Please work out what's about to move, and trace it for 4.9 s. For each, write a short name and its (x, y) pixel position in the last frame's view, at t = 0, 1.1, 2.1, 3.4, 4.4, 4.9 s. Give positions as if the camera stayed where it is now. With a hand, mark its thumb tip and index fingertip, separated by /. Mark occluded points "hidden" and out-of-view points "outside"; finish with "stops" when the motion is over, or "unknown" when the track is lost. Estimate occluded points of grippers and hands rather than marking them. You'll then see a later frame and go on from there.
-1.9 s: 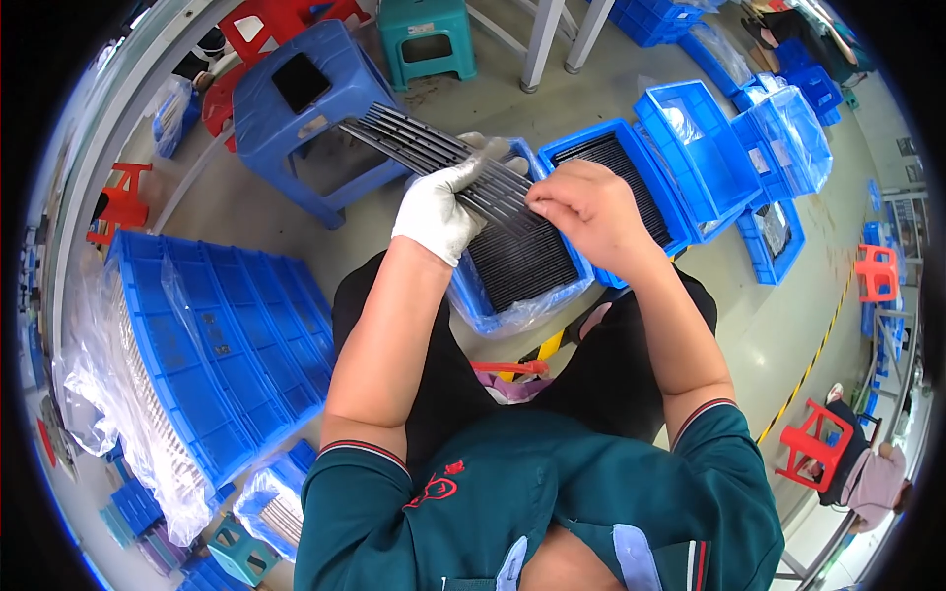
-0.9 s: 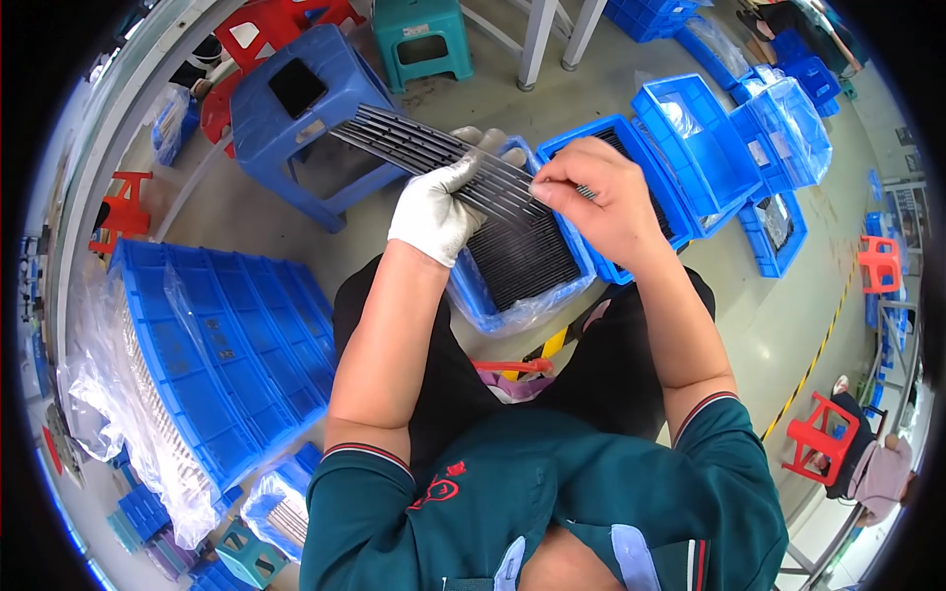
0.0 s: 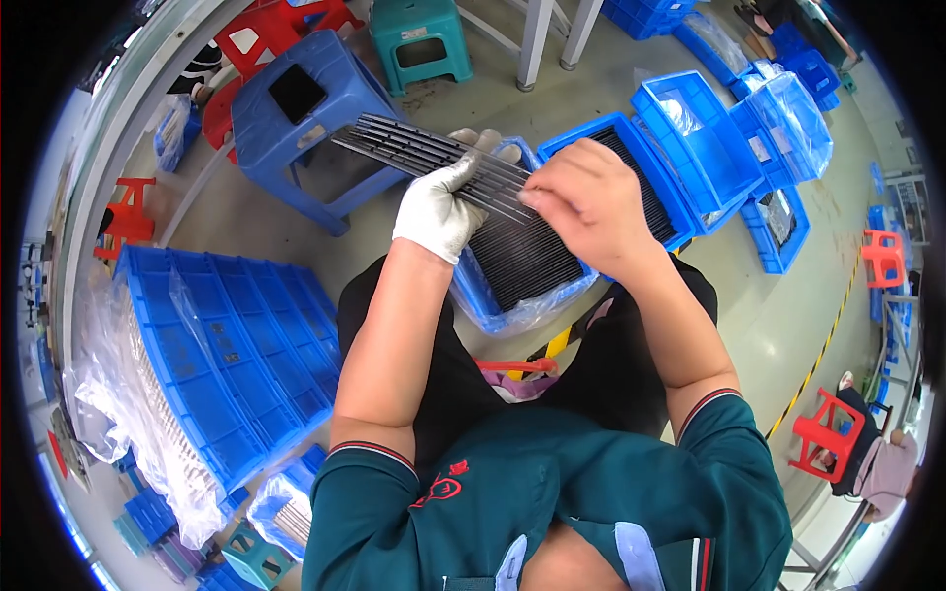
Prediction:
bundle of dark metal rods: (440, 163) (445, 158) (519, 267) (526, 286) hidden hidden
small thin metal pin tool: hidden hidden (671, 195) (679, 215) (667, 215) (691, 219)
left hand: (467, 153)/(470, 134) (467, 150)/(473, 133) (511, 289)/(504, 278) (482, 259)/(484, 275) (517, 275)/(504, 264) (531, 271)/(523, 262)
right hand: (537, 198)/(541, 192) (530, 211)/(536, 205) (672, 191)/(674, 187) (687, 217)/(690, 207) (677, 218)/(679, 210) (702, 225)/(706, 215)

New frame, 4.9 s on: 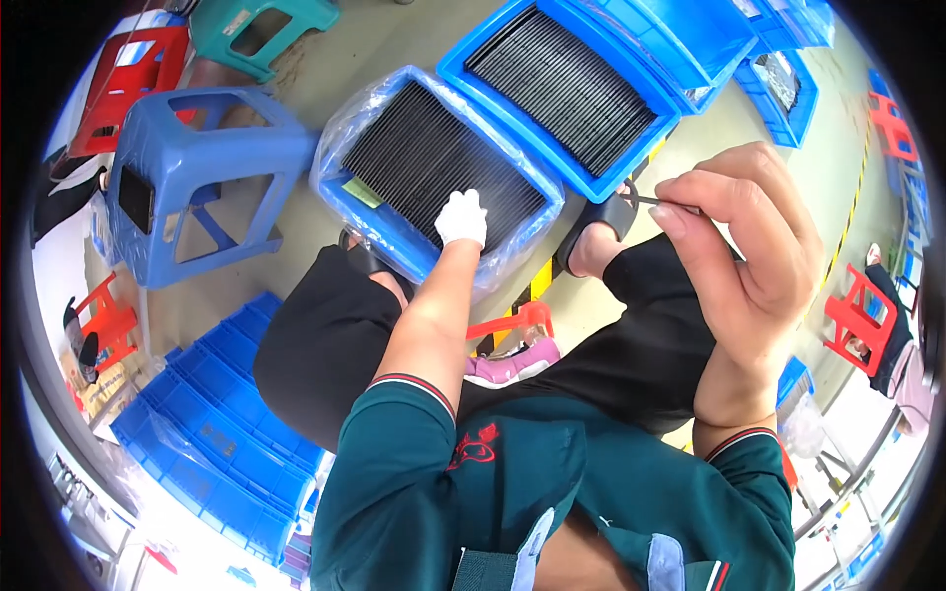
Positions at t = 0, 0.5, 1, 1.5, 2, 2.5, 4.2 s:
bundle of dark metal rods: hidden hidden hidden hidden (596, 112) (566, 143) (261, 222)
small thin metal pin tool: (655, 202) (743, 278) (724, 295) (744, 296) (752, 300) (710, 297) (406, 172)
left hand: (484, 211)/(472, 204) (532, 107)/(516, 92) (605, 143)/(595, 114) (596, 128)/(588, 111) (591, 115)/(582, 116) (582, 152)/(591, 137) (249, 200)/(248, 160)
right hand: (680, 209)/(687, 195) (750, 285)/(768, 278) (722, 312)/(742, 286) (740, 312)/(756, 288) (748, 311)/(763, 290) (717, 297)/(733, 288) (414, 140)/(408, 142)

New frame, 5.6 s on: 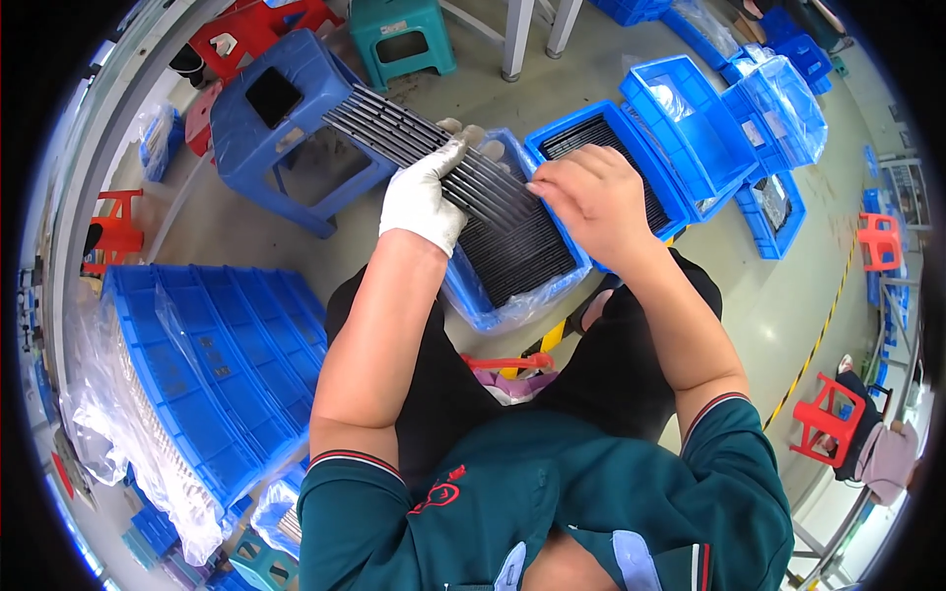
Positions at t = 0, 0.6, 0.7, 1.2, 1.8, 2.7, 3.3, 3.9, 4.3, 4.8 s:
left hand: (457, 140)/(454, 127) (464, 143)/(461, 136) (463, 143)/(460, 136) (464, 143)/(466, 139) (465, 140)/(474, 136) (461, 138)/(461, 134) (462, 138)/(462, 136) (459, 137)/(455, 132) (456, 136)/(452, 129) (447, 140)/(452, 118)
right hand: (542, 185)/(547, 179) (541, 184)/(549, 179) (536, 189)/(543, 185) (524, 201)/(531, 195) (528, 199)/(537, 194) (524, 198)/(527, 192) (515, 211)/(515, 203) (520, 195)/(523, 190) (522, 186)/(525, 179) (527, 182)/(528, 175)

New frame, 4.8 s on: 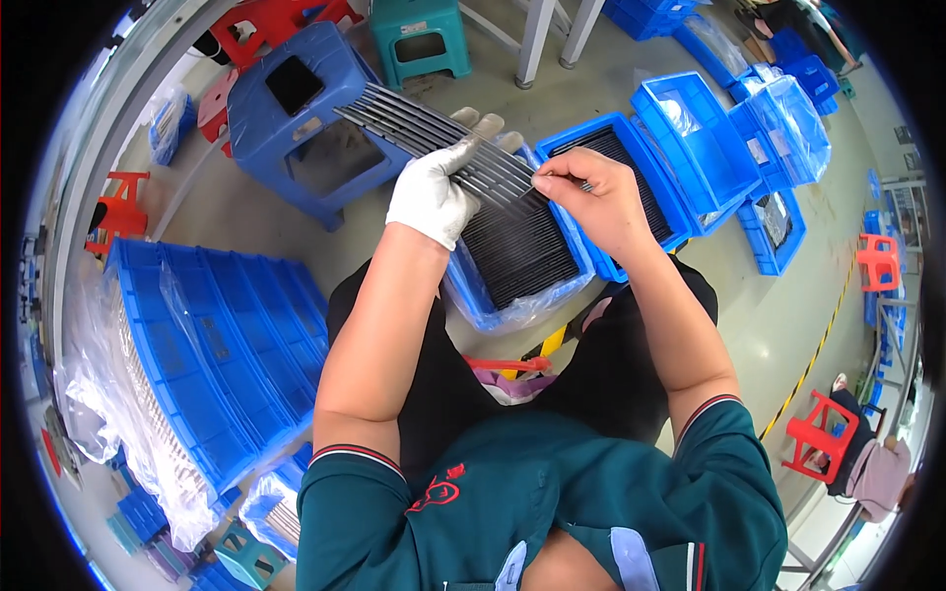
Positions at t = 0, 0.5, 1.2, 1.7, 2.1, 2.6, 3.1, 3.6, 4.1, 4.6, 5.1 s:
bundle of dark metal rods: (443, 143) (448, 149) (451, 150) (447, 149) (453, 155) (452, 157) (456, 158) (497, 173) (518, 257) hidden hidden
small thin metal pin tool: (550, 177) (542, 181) (531, 188) hidden hidden hidden hidden (631, 158) (681, 203) (699, 223) (691, 229)
left hand: (466, 139)/(472, 118) (471, 146)/(477, 121) (477, 147)/(480, 124) (481, 144)/(479, 126) (486, 144)/(479, 136) (480, 147)/(473, 140) (483, 148)/(480, 137) (513, 170)/(516, 162) (494, 282)/(495, 275) (529, 270)/(526, 264) (520, 287)/(521, 284)
right hand: (541, 184)/(543, 177) (541, 201)/(546, 193) (534, 192)/(541, 186) (529, 205)/(530, 198) (525, 209)/(532, 203) (525, 221)/(520, 215) (523, 221)/(524, 215) (599, 157)/(601, 150) (669, 198)/(674, 191) (702, 229)/(707, 217) (699, 233)/(705, 223)

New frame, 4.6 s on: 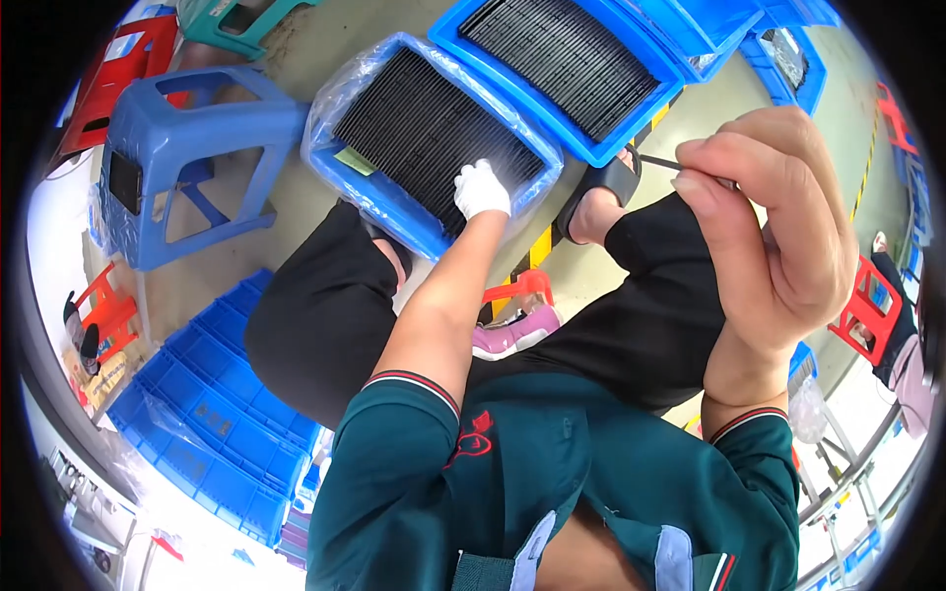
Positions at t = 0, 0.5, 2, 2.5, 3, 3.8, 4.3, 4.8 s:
small thin metal pin tool: (677, 165) (661, 170) (608, 168) (608, 159) (597, 162) (606, 163) (601, 164) (604, 156)
left hand: (488, 176)/(484, 168) (484, 199)/(486, 193) (458, 196)/(433, 190) (493, 198)/(487, 192) (499, 191)/(496, 188) (504, 196)/(493, 192) (488, 178)/(476, 176) (506, 192)/(492, 190)
right hand: (686, 173)/(695, 155) (683, 174)/(693, 158) (622, 166)/(626, 148) (619, 161)/(623, 141) (607, 168)/(613, 147) (615, 171)/(622, 146) (611, 174)/(615, 149) (625, 163)/(627, 144)

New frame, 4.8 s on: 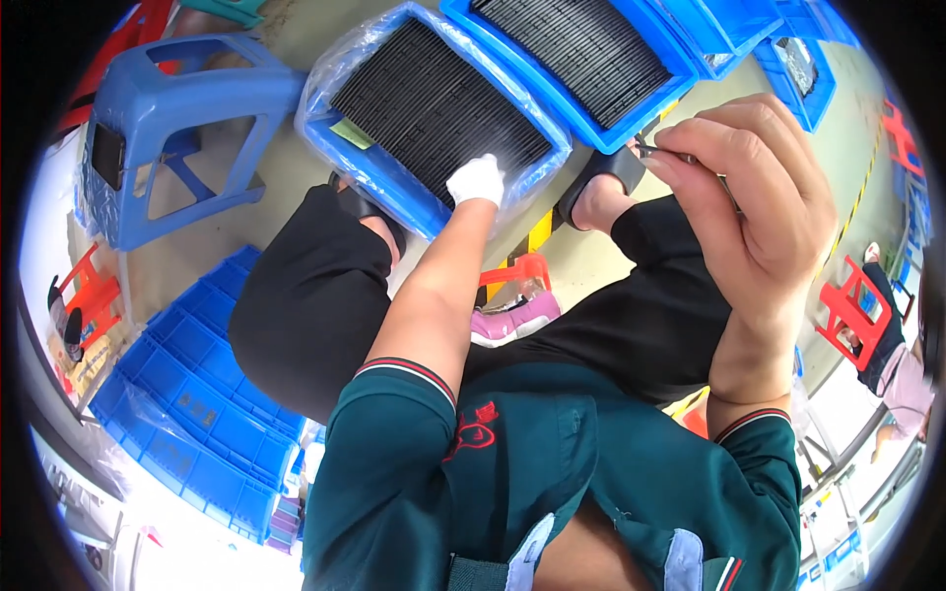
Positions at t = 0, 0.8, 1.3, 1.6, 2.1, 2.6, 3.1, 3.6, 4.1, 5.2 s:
bundle of dark metal rods: hidden hidden hidden hidden (585, 49) (596, 45) (569, 96) (467, 228) (493, 351) (283, 244)
small thin metal pin tool: (658, 149) (673, 162) (719, 209) (737, 231) (757, 258) (740, 260) (717, 262) (625, 144) (400, 287) (413, 131)
left hand: (506, 173)/(491, 170) (509, 180)/(498, 185) (546, 89)/(531, 86) (585, 72)/(570, 46) (583, 47)/(572, 36) (585, 53)/(578, 54) (584, 97)/(594, 83) (490, 246)/(509, 173) (494, 364)/(534, 306) (226, 226)/(226, 168)
right hand: (676, 159)/(687, 141) (687, 179)/(711, 152) (785, 259)/(808, 254) (729, 277)/(753, 255) (753, 279)/(773, 258) (743, 287)/(768, 258) (719, 263)/(743, 248) (635, 134)/(633, 127) (367, 273)/(368, 262) (471, 103)/(426, 106)

